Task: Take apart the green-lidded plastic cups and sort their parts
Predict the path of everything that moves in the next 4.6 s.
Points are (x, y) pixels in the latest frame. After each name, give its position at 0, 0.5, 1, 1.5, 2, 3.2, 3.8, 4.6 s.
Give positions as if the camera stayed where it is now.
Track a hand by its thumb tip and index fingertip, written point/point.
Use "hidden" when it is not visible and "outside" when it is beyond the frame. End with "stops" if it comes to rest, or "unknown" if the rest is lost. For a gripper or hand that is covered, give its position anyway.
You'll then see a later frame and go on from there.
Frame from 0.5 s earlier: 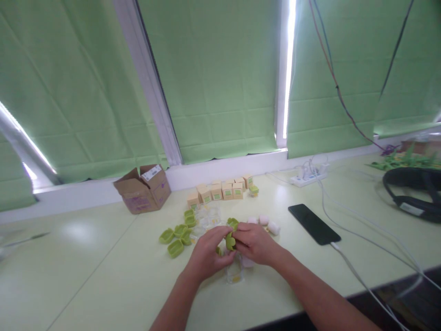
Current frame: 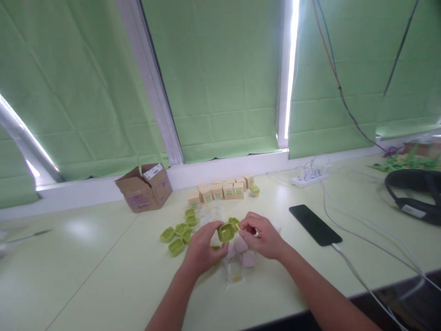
green square lid: (226, 233) (211, 225) (221, 238) (219, 239) (220, 240) (216, 243) stops
small gold ring pin: (239, 228) (260, 225) (261, 228) (261, 227) hidden hidden hidden hidden
left hand: (223, 243)/(224, 225) (212, 231)/(207, 220) (218, 244)/(219, 234) (218, 245)/(219, 235) (217, 247)/(218, 235) (222, 239)/(222, 243) stops
right hand: (243, 232)/(244, 235) (263, 219)/(265, 224) (267, 230)/(270, 233) (265, 228)/(267, 232) (262, 220)/(265, 225) (251, 197)/(258, 192) (250, 197)/(252, 187) (248, 200)/(248, 189)

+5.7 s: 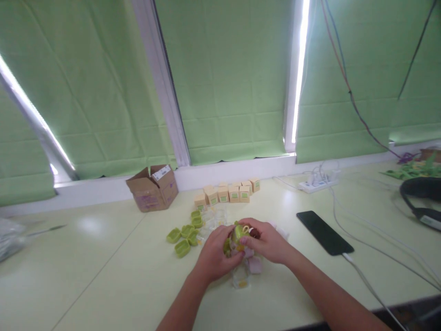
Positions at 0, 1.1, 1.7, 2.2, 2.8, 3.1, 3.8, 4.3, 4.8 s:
green square lid: (240, 233) (241, 238) (244, 231) (250, 222) (251, 222) (251, 221) (250, 227) (251, 240) (236, 239)
clear plastic cup: (236, 245) (234, 245) (232, 243) (219, 236) (196, 252) (197, 252) stops
pale pink cylinder insert: hidden hidden hidden (245, 227) (245, 226) (245, 226) (244, 231) (246, 250) (242, 238)
left hand: (240, 252)/(239, 230) (238, 250)/(237, 235) (235, 249)/(234, 236) (220, 239)/(219, 223) (194, 260)/(193, 246) (196, 256)/(194, 245) (227, 236)/(240, 216) (244, 254)/(255, 233) (241, 248)/(243, 228)
right hand: (243, 238)/(240, 229) (245, 233)/(243, 236) (250, 225)/(248, 228) (256, 216)/(254, 221) (256, 216)/(255, 221) (257, 215)/(255, 220) (252, 219)/(253, 225) (249, 229)/(247, 237) (251, 225)/(247, 225)

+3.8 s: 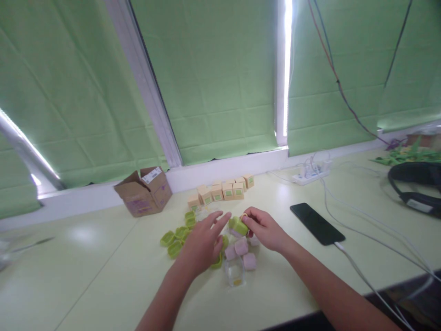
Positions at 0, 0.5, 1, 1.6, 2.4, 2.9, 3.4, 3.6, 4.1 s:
green square lid: (239, 227) (241, 240) (226, 241) (228, 235) (229, 234) (226, 237) (230, 234) stops
pale pink cylinder insert: (235, 232) (238, 250) (234, 239) (236, 233) (236, 236) (233, 238) (238, 231) (243, 223) hidden
left hand: (218, 237)/(230, 216) (236, 254)/(246, 232) (233, 248)/(234, 229) (232, 246)/(231, 224) (232, 240)/(237, 229) (226, 241)/(233, 230) (233, 242)/(234, 225) (230, 241)/(228, 224) (230, 240)/(228, 223)
right hand: (243, 218)/(244, 224) (240, 229)/(239, 237) (242, 225)/(238, 224) (235, 242)/(228, 225) (236, 246)/(229, 232) (231, 248)/(231, 236) (237, 238)/(235, 227) (241, 230)/(240, 221) (270, 208)/(273, 208)

